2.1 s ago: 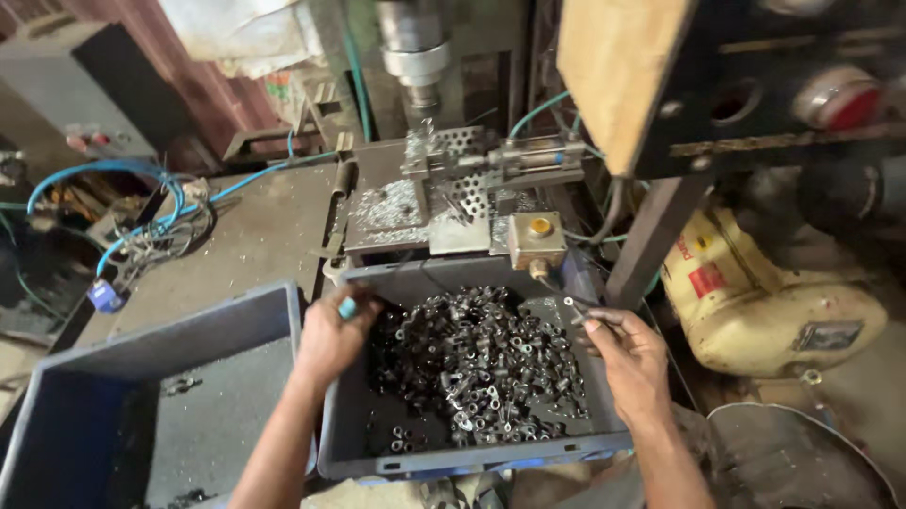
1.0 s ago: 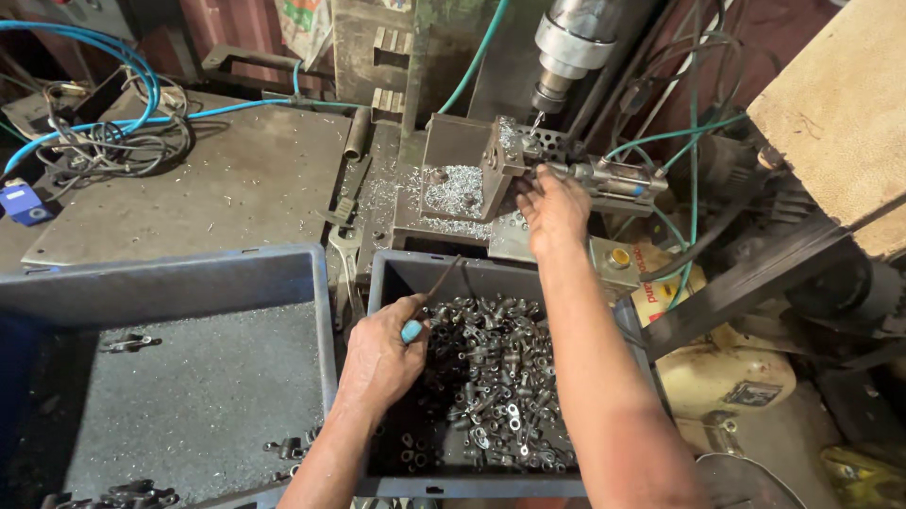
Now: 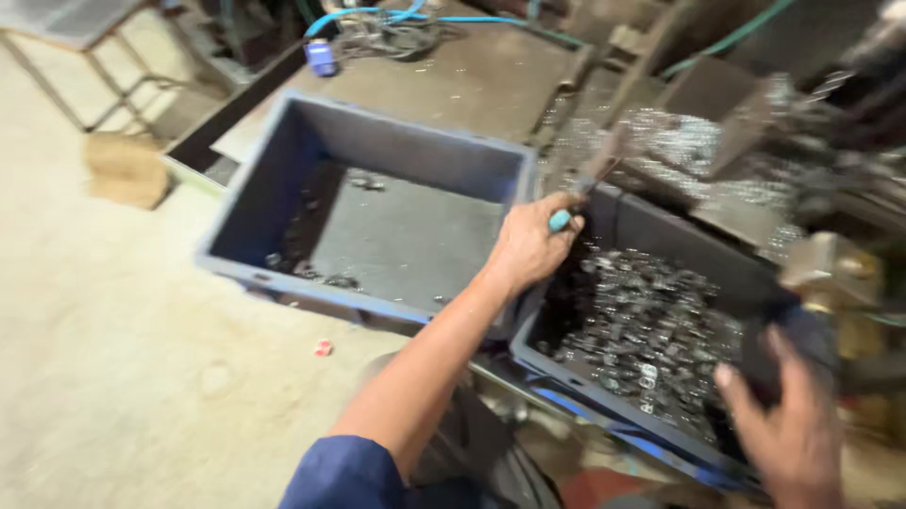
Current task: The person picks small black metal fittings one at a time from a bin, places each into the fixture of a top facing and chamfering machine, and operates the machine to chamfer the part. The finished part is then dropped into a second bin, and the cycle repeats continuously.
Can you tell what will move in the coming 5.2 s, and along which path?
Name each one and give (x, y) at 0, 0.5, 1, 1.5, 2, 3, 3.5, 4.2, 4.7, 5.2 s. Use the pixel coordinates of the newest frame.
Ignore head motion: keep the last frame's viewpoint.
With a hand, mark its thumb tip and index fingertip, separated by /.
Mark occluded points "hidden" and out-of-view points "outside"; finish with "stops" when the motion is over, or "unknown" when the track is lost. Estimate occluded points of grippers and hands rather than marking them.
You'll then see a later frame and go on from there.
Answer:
teal-handled screwdriver: (580, 195) (370, 145) (364, 149) (596, 287) (596, 289) (622, 288) (608, 316) (731, 148) (750, 117) (572, 334)
small black metal fitting: hidden hidden hidden hidden hidden (670, 340) (657, 350) (638, 369) (632, 367) (717, 292)
left hand: (574, 216)/(574, 193) (367, 190)/(369, 181) (384, 199)/(381, 189) (661, 351)/(644, 333) (643, 364)/(628, 340) (597, 333)/(617, 276) (597, 339)/(612, 305) (718, 155)/(730, 144) (727, 137)/(720, 125) (555, 360)/(573, 328)
right hand: (723, 370)/(776, 330) (701, 408)/(730, 396) (693, 397)/(718, 380) (639, 375)/(668, 341) (637, 362)/(647, 341) (650, 339)/(666, 321) (636, 348)/(643, 338) (626, 375)/(626, 364) (618, 381)/(619, 367) (715, 310)/(711, 297)

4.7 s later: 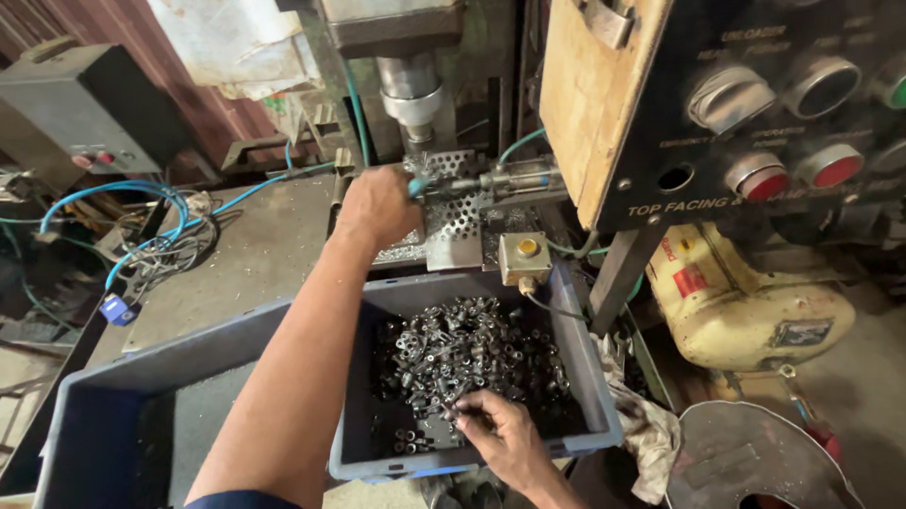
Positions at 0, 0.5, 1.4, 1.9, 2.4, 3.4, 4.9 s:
teal-handled screwdriver: (418, 187) (406, 413) (423, 395) (423, 391) (412, 394) (160, 442) (141, 407)
small black metal fitting: (456, 410) (474, 314) (465, 192) (452, 183) stops
left hand: (412, 207)/(406, 200) (405, 443)/(404, 407) (427, 453)/(421, 401) (427, 440)/(419, 391) (420, 445)/(412, 389) (176, 472)/(171, 475) (189, 428)/(162, 410)
right hand: (463, 423)/(459, 411) (491, 323)/(486, 314) (478, 192)/(479, 192) (481, 220)/(485, 207) (532, 279)/(546, 240) (518, 403)/(529, 374) (522, 392)/(537, 360)

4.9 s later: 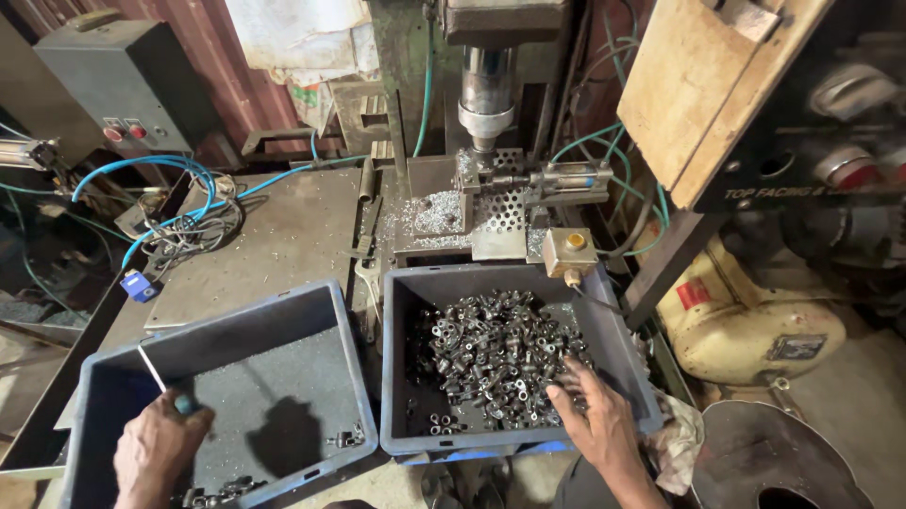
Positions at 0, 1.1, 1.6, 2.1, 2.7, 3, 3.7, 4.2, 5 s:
teal-handled screwdriver: (164, 386) (452, 374) (449, 216) (484, 187) (421, 372) (439, 376) (439, 376) (438, 371) (251, 371)
small black metal fitting: hidden (609, 352) (584, 356) (587, 356) (589, 347) (512, 232) (498, 191) (501, 180) (501, 180)
left hand: (212, 411)/(183, 392) (449, 411)/(444, 374) (441, 227)/(443, 213) (461, 187)/(458, 188) (426, 381)/(423, 361) (436, 408)/(434, 372) (440, 412)/(433, 373) (438, 410)/(430, 368) (275, 382)/(267, 369)
right hand: (555, 389)/(568, 360) (596, 361)/(603, 349) (591, 370)/(592, 361) (598, 373)/(596, 359) (596, 341)/(591, 332) (526, 234)/(525, 230) (500, 189)/(501, 186) (564, 261)/(573, 238) (599, 360)/(589, 343)

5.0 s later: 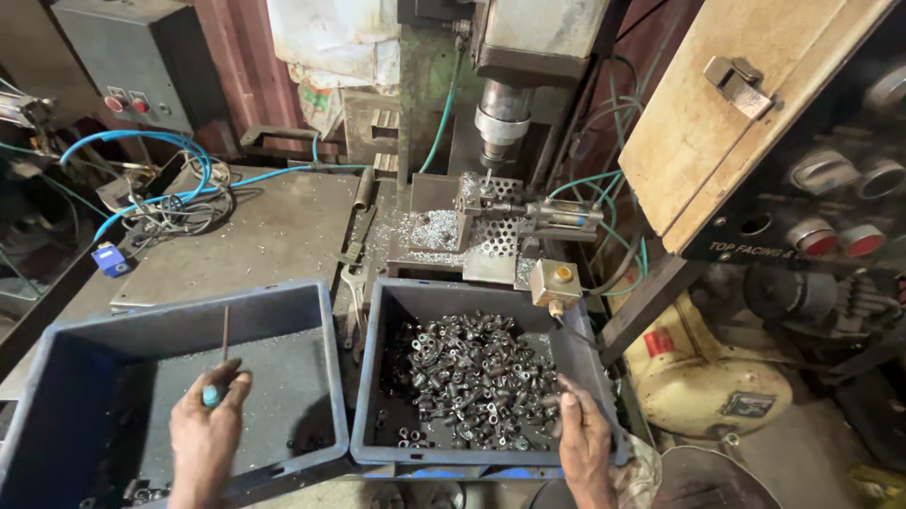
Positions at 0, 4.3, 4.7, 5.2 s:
teal-handled screwdriver: (222, 362) (119, 378) (383, 386) (459, 402)
small black metal fitting: hidden hidden (450, 412) (514, 409)
left hand: (246, 377)/(239, 363) (181, 374)/(159, 367) (422, 424)/(413, 405) (479, 442)/(481, 417)
right hand: (571, 394)/(562, 376) (638, 405)/(617, 364) (461, 421)/(456, 403) (507, 413)/(500, 402)

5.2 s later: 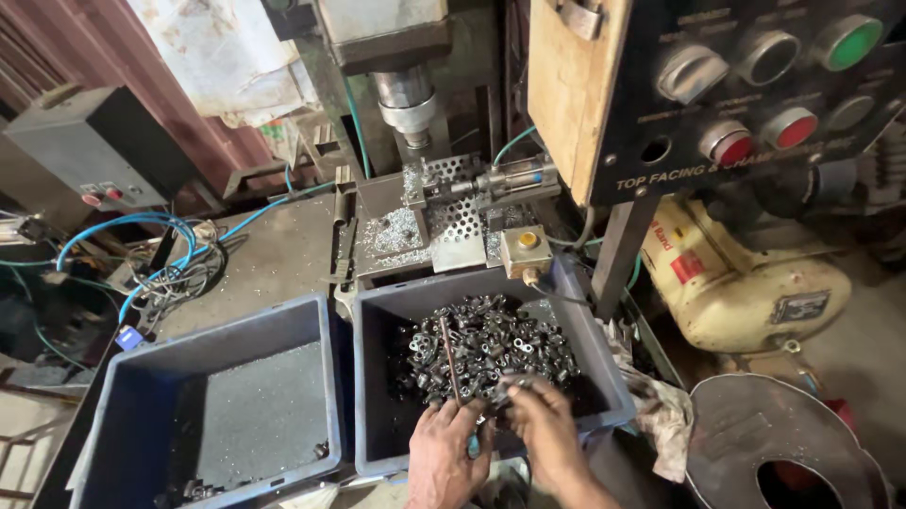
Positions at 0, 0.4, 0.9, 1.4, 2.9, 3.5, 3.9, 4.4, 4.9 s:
teal-handled screwdriver: (457, 393) (428, 368) (414, 206) (362, 295) (402, 383) (286, 410) hidden hidden hidden
small black metal fitting: (512, 387) (593, 343) (576, 355) (576, 353) (452, 189) stops
left hand: (486, 427)/(481, 403) (429, 384)/(424, 360) (392, 214)/(396, 211) (385, 299)/(381, 289) (401, 426)/(392, 393) (307, 396)/(294, 381) (183, 479)/(186, 480) (236, 478)/(224, 478) (227, 486)/(219, 485)
right hand: (514, 390)/(506, 380) (577, 356)/(581, 336) (562, 366)/(572, 347) (568, 365)/(571, 353) (517, 246)/(530, 232) (517, 395)/(524, 356) (504, 400)/(507, 371) stops

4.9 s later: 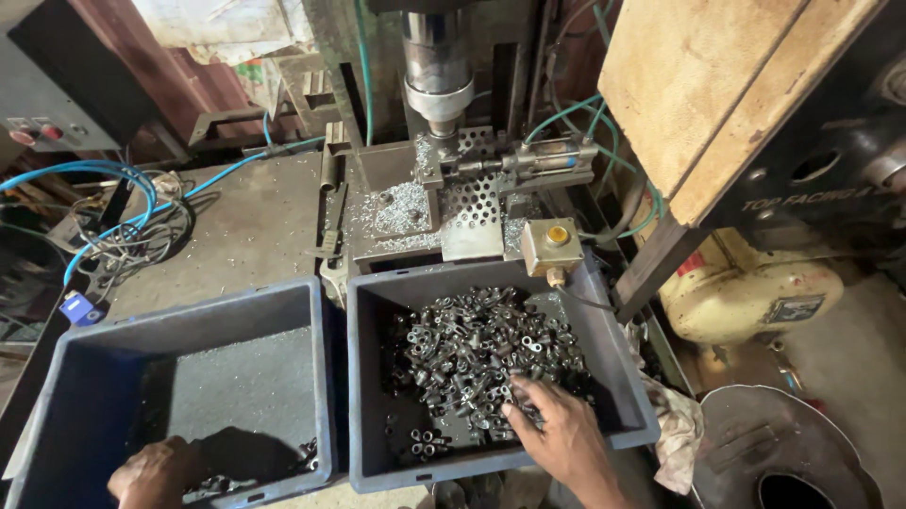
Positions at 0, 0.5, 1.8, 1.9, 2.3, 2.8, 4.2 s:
teal-handled screwdriver: hidden hidden (179, 441) (153, 442) (168, 386) (465, 361) (371, 318)
left hand: (195, 469)/(186, 466) (196, 457)/(185, 454) (191, 468)/(172, 464) (192, 468)/(172, 464) (233, 415)/(212, 414) (502, 380)/(503, 383) (398, 320)/(388, 301)
right hand: (508, 408)/(514, 377) (506, 408)/(514, 379) (508, 410)/(514, 380) (508, 409)/(516, 379) (508, 407)/(514, 377) (513, 410)/(516, 376) (520, 387)/(517, 377)

